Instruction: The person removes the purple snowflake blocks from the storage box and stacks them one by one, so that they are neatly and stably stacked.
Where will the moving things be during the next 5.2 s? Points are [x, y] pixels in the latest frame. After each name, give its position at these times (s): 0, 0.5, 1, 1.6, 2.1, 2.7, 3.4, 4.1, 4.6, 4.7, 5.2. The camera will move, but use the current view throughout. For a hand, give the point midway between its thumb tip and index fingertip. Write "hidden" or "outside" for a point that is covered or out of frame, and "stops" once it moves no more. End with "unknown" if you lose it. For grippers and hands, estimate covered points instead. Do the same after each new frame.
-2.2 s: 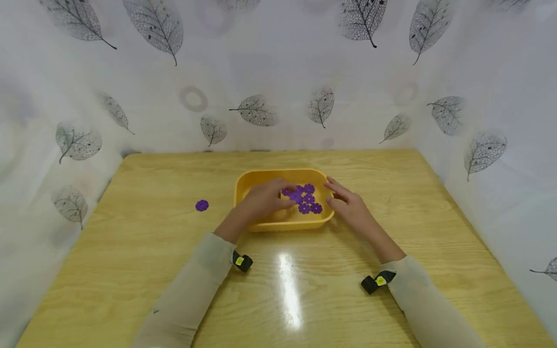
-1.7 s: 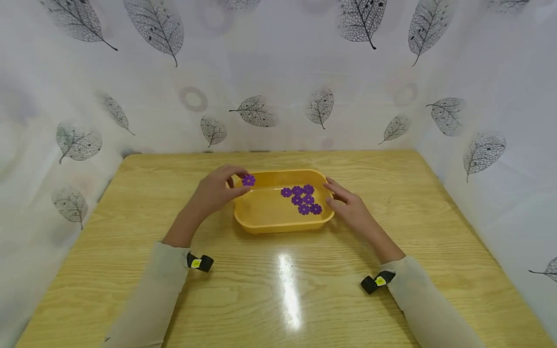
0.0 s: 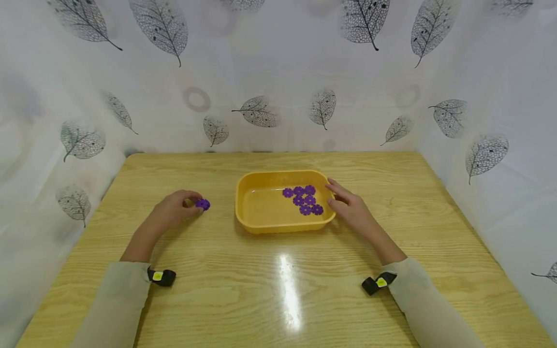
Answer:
left hand: [201, 204] [202, 205] [202, 205] [204, 196] [231, 185] [269, 186] [291, 191] [289, 195] [289, 198] stops

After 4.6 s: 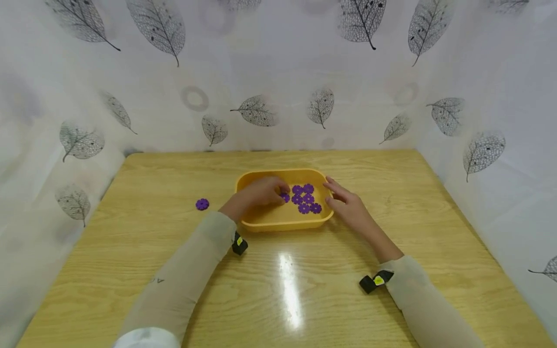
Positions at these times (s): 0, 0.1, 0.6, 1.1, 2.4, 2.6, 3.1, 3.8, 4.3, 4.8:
purple snowflake block: [285, 197] [285, 198] [285, 199] [286, 201] [284, 196] [284, 196] [286, 197] [286, 198] [286, 197] [287, 186]

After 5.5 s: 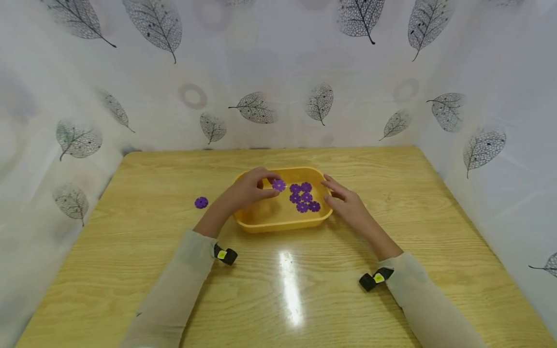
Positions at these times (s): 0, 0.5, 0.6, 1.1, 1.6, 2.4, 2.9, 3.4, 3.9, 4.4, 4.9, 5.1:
purple snowflake block: [278, 186] [260, 184] [260, 183] [264, 180] [256, 177] [217, 184] [197, 194] [199, 200] stops
left hand: [280, 188] [262, 185] [262, 185] [265, 182] [255, 178] [218, 185] [198, 194] [198, 199] stops

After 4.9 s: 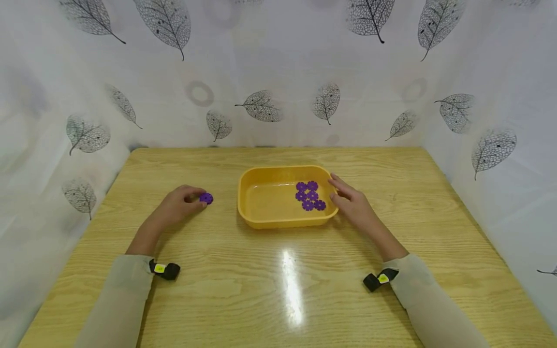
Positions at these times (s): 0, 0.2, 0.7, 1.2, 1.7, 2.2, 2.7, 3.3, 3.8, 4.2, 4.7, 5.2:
left hand: [204, 197] [204, 198] [204, 198] [204, 198] [204, 197] [217, 187] [255, 177] [298, 187] [304, 195] [302, 197] stops

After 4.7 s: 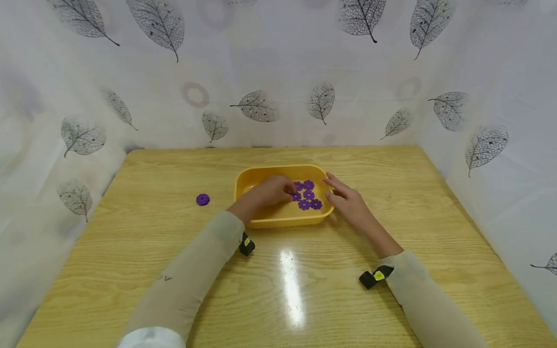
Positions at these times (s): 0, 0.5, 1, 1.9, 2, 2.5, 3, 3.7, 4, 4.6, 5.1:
purple snowflake block: [296, 196] [294, 196] [295, 198] [295, 196] [295, 196] [294, 196] [294, 197] [296, 194] [298, 187] [279, 181] [258, 177]
left hand: [294, 197] [295, 198] [295, 198] [296, 198] [297, 199] [297, 199] [296, 200] [298, 198] [301, 191] [283, 184] [261, 180]

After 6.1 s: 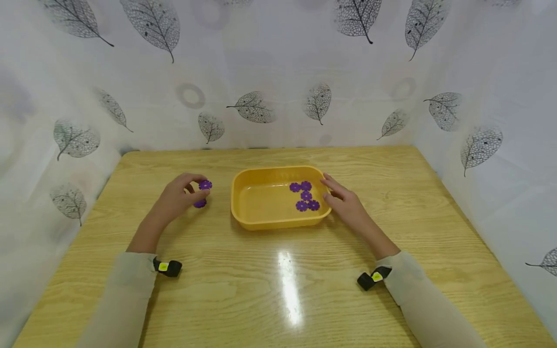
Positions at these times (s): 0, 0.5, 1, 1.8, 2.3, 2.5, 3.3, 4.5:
purple snowflake block: [205, 185] [197, 194] [197, 197] stops
left hand: [207, 185] [198, 195] [201, 199] [200, 201] [200, 201] [200, 201] [200, 195] [287, 192]

